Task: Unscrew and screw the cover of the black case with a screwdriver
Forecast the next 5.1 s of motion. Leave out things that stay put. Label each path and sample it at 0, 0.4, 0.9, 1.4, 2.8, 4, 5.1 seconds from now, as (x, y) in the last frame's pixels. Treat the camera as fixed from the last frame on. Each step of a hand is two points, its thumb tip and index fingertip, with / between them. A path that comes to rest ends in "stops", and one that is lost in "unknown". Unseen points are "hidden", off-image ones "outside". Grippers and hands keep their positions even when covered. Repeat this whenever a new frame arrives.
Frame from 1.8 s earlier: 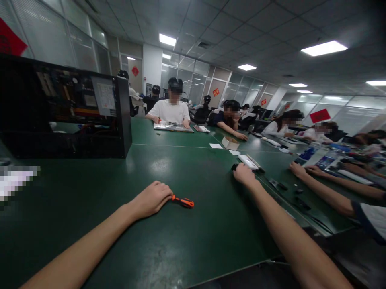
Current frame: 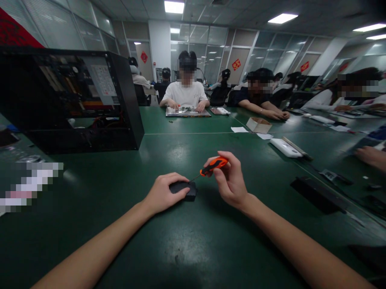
orange and black screwdriver: (209, 169) (183, 157) (191, 156) (193, 157) (193, 162) (185, 171) (186, 166)
left hand: (188, 190)/(190, 183) (187, 190)/(189, 184) (187, 190)/(190, 183) (187, 191)/(190, 184) (188, 192)/(190, 184) (184, 197)/(186, 186) (185, 198)/(188, 182)
right hand: (214, 171)/(217, 153) (180, 155)/(176, 145) (188, 154)/(190, 144) (192, 153)/(190, 150) (192, 160)/(192, 160) (181, 167)/(184, 167) (180, 153)/(189, 154)

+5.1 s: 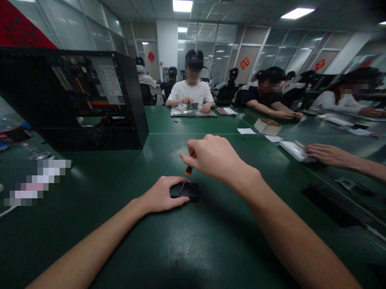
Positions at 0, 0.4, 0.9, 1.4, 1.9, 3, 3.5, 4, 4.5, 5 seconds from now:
orange and black screwdriver: (189, 168) (189, 166) (182, 166) (185, 166) (186, 169) (217, 177) (220, 173) (221, 184) (220, 181) (218, 178)
left hand: (188, 200)/(191, 184) (184, 200)/(188, 185) (181, 199)/(186, 182) (172, 194)/(182, 177) (173, 194)/(183, 177) (191, 200)/(192, 185) (190, 199)/(192, 185) (190, 197)/(191, 183) (189, 193)/(189, 182) (190, 193)/(190, 181)
right hand: (183, 154)/(193, 155) (183, 153)/(193, 154) (175, 168)/(177, 163) (178, 166)/(180, 163) (181, 166)/(176, 159) (227, 177)/(216, 184) (226, 174)/(218, 179) (224, 174)/(235, 183) (211, 167)/(221, 172) (219, 167)/(226, 176)

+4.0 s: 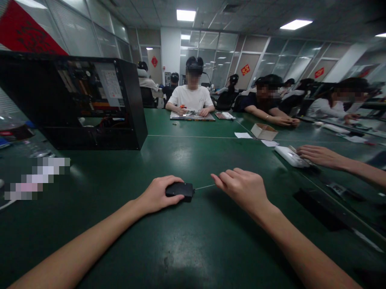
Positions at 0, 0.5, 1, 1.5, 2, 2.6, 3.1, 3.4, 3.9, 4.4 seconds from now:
orange and black screwdriver: (212, 185) (211, 183) (211, 180) (199, 186) (203, 183) (196, 186) (195, 184) (195, 183) (201, 178) (178, 212)
flat black case cover: (180, 189) (179, 186) (179, 187) (179, 185) (178, 185) (178, 186) (177, 185) (178, 187) (163, 166) (162, 167)
left hand: (182, 198)/(184, 184) (182, 194)/(183, 183) (182, 194)/(184, 183) (183, 192)/(183, 180) (184, 191)/(183, 179) (184, 193)/(184, 181) (183, 193)/(183, 180) (182, 194)/(183, 181) (162, 161)/(168, 168) (159, 160)/(168, 168)
right hand: (215, 175)/(226, 185) (202, 168)/(213, 174) (211, 170)/(218, 179) (201, 181)/(212, 190) (203, 177)/(214, 186) (196, 191)/(193, 187) (195, 188)/(192, 183) (195, 187)/(192, 183) (201, 182)/(197, 177) (181, 203)/(178, 182)

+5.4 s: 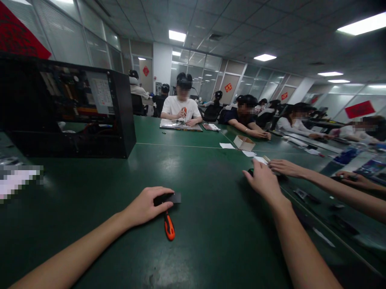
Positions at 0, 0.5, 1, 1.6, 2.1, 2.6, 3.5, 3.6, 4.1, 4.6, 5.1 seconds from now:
orange and black screwdriver: (168, 223) (168, 223) (168, 223) (168, 223) (168, 223) (168, 223) (168, 223) (168, 223) (168, 223) (173, 207) (171, 191)
black case with green circuit board: (253, 173) (253, 181) stops
flat black case cover: (168, 199) (168, 199) (173, 198) (258, 171) (258, 175) (260, 176) (254, 175) (253, 175) (251, 175) (259, 177) (259, 177)
black plastic case: (300, 215) (300, 215) (300, 215) hidden hidden hidden hidden hidden hidden hidden (255, 196)
left hand: (172, 202)/(176, 193) (173, 207)/(175, 190) (173, 210)/(178, 194) (171, 202)/(174, 193) (169, 201)/(172, 196) (169, 202)/(172, 198) (168, 218)/(171, 207) (168, 216)/(171, 208) (167, 217)/(172, 209) (168, 207)/(171, 203) (164, 195)/(169, 189)
right hand: (243, 169)/(250, 160) (176, 208)/(167, 197) (180, 208)/(170, 200) (258, 174)/(258, 171) (260, 179)/(260, 176) (264, 180)/(263, 179) unknown

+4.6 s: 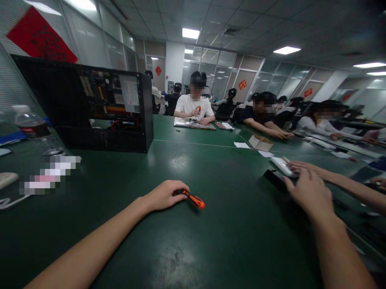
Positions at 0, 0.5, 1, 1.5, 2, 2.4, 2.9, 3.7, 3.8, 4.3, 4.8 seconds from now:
orange and black screwdriver: (193, 198) (191, 183) (187, 178) (206, 165) (211, 166) (208, 165) (210, 165) (207, 167) (205, 168) stops
black plastic case: hidden (276, 194) (186, 191) (193, 190) (195, 192) (194, 192) stops
left hand: (188, 197)/(191, 195) (185, 186)/(189, 181) (182, 180)/(185, 175) (192, 201)/(196, 184) (191, 201)/(197, 187) (191, 202)/(197, 188) (191, 203)/(196, 188) (191, 203)/(196, 190) (191, 204)/(196, 191) (190, 200)/(194, 188) (188, 195)/(196, 187)

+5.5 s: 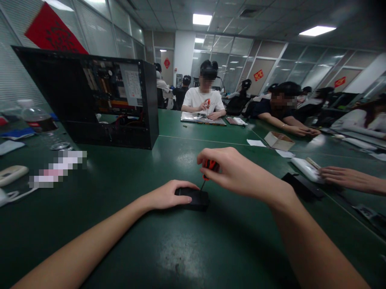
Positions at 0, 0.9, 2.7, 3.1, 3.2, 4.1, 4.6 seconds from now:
orange and black screwdriver: (208, 171) (199, 179) (193, 191) (196, 189) (199, 187) (223, 176) (221, 181)
left hand: (193, 201)/(201, 191) (192, 199)/(199, 195) (192, 203)/(194, 197) (201, 210)/(200, 198) (202, 209)/(200, 197) stops
right hand: (204, 171)/(200, 169) (193, 181)/(193, 180) (195, 194)/(193, 193) (197, 191)/(194, 192) (198, 189)/(194, 190) (221, 178)/(219, 183) (219, 183)/(218, 187)

